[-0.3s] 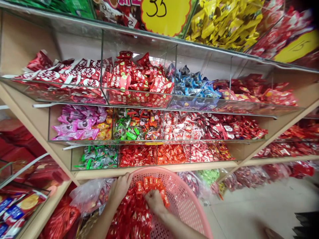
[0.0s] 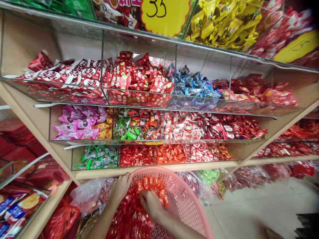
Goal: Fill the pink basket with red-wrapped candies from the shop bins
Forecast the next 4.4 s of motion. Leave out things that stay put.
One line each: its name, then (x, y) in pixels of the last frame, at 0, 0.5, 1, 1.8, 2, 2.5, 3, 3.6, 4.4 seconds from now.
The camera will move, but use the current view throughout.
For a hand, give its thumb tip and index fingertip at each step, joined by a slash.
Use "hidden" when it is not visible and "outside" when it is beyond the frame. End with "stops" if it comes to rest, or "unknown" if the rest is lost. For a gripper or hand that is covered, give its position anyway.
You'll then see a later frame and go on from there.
pink plastic basket: (158, 214) (157, 213) (158, 207) (157, 209) (158, 209) (158, 212) stops
small red-wrapped candy: hidden (143, 195) (162, 162) hidden hidden hidden hidden hidden hidden
handful of orange-red candies: hidden hidden hidden (167, 151) (170, 153) (171, 182) (151, 184) (151, 181) (148, 182)
right hand: (145, 198)/(141, 203) (144, 196)/(141, 200) (160, 161)/(163, 169) (166, 152)/(164, 152) (168, 152)/(167, 154) (170, 181)/(171, 186) (152, 189)/(150, 192) (153, 182)/(150, 184) (148, 187)/(146, 187)

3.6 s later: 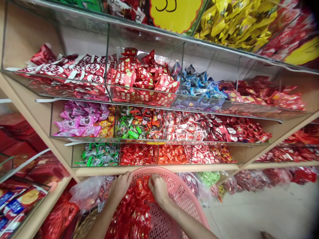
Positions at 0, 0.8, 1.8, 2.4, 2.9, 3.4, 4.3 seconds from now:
pink plastic basket: (158, 213) (157, 214) (158, 214) (157, 214) (156, 211) (157, 206) (157, 207)
right hand: (153, 182)/(151, 184) (148, 187)/(146, 187) (147, 201)/(146, 202) (148, 195)/(146, 197) (158, 178)/(161, 183) (171, 152)/(169, 152) (173, 152)/(168, 152)

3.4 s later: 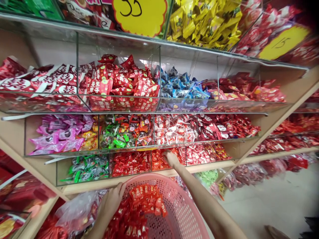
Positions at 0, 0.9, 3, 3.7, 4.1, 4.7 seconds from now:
handful of orange-red candies: (167, 155) (166, 155) (148, 196) hidden hidden hidden
right hand: (165, 156)/(164, 157) (167, 156)/(163, 156) (147, 189)/(148, 192) (143, 191)/(145, 194) (142, 194)/(142, 196) (169, 159)/(170, 160)

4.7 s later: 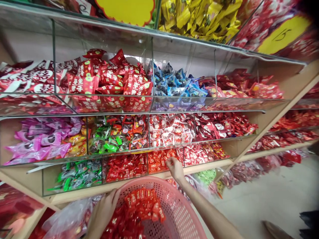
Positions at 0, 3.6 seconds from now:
pink plastic basket: (149, 220) outside

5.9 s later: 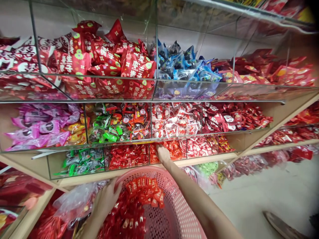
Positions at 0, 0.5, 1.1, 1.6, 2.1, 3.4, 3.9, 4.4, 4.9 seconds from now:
pink plastic basket: (151, 213) (151, 223) (150, 225) (150, 226) (151, 225) (150, 204) (152, 215) (149, 220) (138, 223)
handful of orange-red candies: (159, 149) (168, 151) (168, 194) (164, 191) (161, 194) hidden hidden hidden hidden
orange-red wrapped candy: hidden hidden hidden hidden hidden hidden (156, 147) (168, 159) (160, 184)
left hand: (120, 183)/(118, 178) (121, 182)/(119, 178) (121, 183)/(119, 179) (121, 184)/(119, 179) (121, 183)/(119, 179) (119, 183)/(118, 177) (120, 184)/(119, 179) (120, 185)/(119, 181) (119, 188)/(118, 185)
right hand: (158, 150)/(157, 149) (168, 154)/(166, 155) (175, 200)/(172, 200) (171, 195)/(165, 192) (167, 197)/(162, 196) (159, 148)/(153, 144) (156, 146)/(151, 144) (162, 158)/(163, 153) (162, 185)/(162, 182)

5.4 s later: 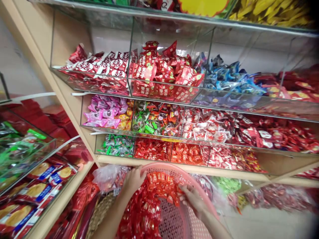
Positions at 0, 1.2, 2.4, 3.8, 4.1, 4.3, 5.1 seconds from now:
pink plastic basket: (165, 209) (169, 212) (168, 213) (169, 214) stops
orange-red wrapped candy: (181, 192) (181, 191) (178, 192) (179, 193) (180, 193) (179, 193) (182, 208)
left hand: (145, 172)/(143, 168) (145, 170)/(143, 166) (146, 171)/(144, 167) (145, 170)/(143, 165) (146, 170)/(143, 166) (145, 170)/(142, 165) (177, 204)/(177, 197)
right hand: (179, 184)/(181, 189) (178, 188)/(183, 193) (176, 186)/(180, 189) (177, 188)/(182, 189) (178, 189)/(182, 189) (177, 187)/(182, 187) (188, 214)/(187, 206)

